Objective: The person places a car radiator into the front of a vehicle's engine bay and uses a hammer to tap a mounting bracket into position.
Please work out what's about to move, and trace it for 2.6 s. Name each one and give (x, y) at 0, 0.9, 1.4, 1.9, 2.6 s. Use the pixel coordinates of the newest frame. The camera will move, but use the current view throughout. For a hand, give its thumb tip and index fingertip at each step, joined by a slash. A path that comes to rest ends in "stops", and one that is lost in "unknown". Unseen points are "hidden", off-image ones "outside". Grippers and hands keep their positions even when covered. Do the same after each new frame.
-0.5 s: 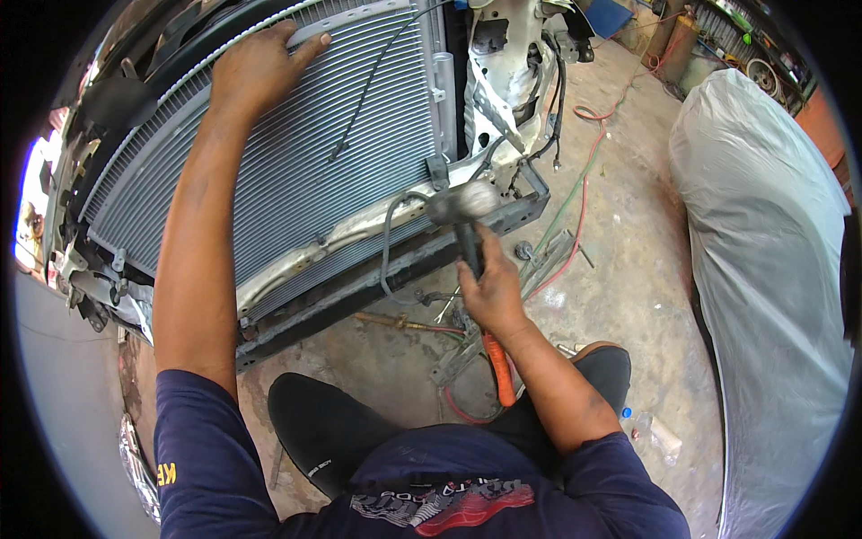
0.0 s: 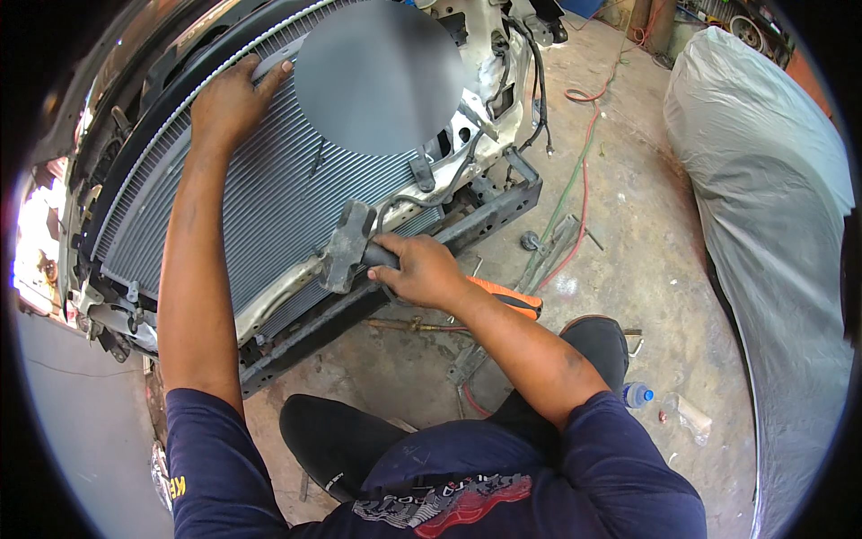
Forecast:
sledge hammer with orange and black handle: (401, 265) (453, 241) (695, 310) hidden hidden
silver finned car radiator: (276, 189) (286, 170) (294, 156) (305, 141) (269, 96)
left hand: (288, 68)/(252, 68) (268, 77)/(232, 69) unknown
right hand: (377, 273)/(382, 246) (423, 243)/(429, 212) (685, 323)/(690, 315) (648, 414)/(656, 415) outside

